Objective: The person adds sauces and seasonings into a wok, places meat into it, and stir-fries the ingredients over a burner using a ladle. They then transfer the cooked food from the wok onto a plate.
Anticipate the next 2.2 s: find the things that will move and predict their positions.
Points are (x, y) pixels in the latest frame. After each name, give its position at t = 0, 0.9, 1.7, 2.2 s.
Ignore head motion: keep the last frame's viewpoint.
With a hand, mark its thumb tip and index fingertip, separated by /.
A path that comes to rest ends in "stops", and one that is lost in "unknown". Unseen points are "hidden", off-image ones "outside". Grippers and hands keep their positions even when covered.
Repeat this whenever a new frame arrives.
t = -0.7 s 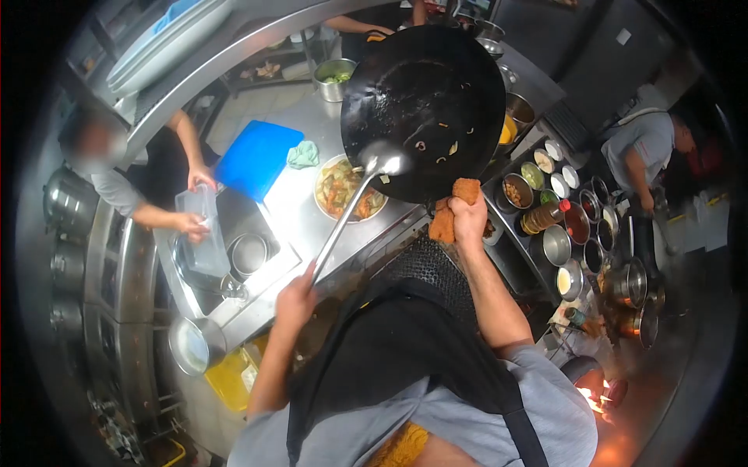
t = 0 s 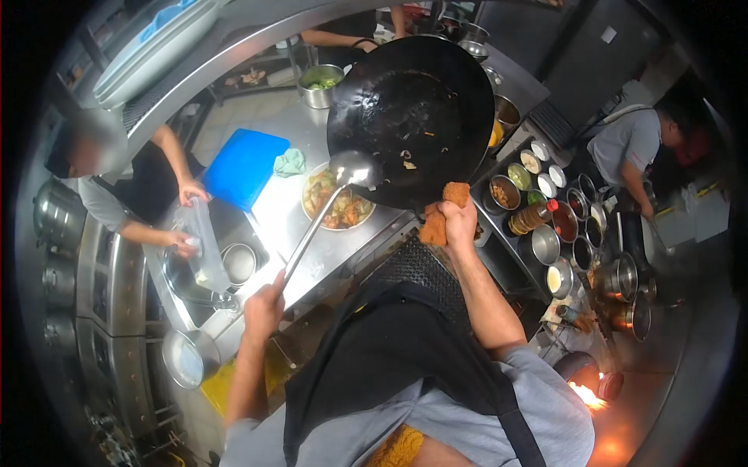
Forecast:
black wok: (410, 120) (404, 118) (538, 236) (579, 393)
long steel ladle: (318, 219) (329, 208) (506, 235) (554, 324)
orange cloth: (443, 214) (440, 213) (527, 348) (533, 430)
left hand: (286, 292)/(290, 268) (290, 282)/(294, 257) (415, 283)/(426, 260) (491, 337)/(505, 324)
right hand: (442, 201)/(445, 188) (438, 200)/(441, 187) (535, 334)/(538, 326) (546, 426)/(543, 421)

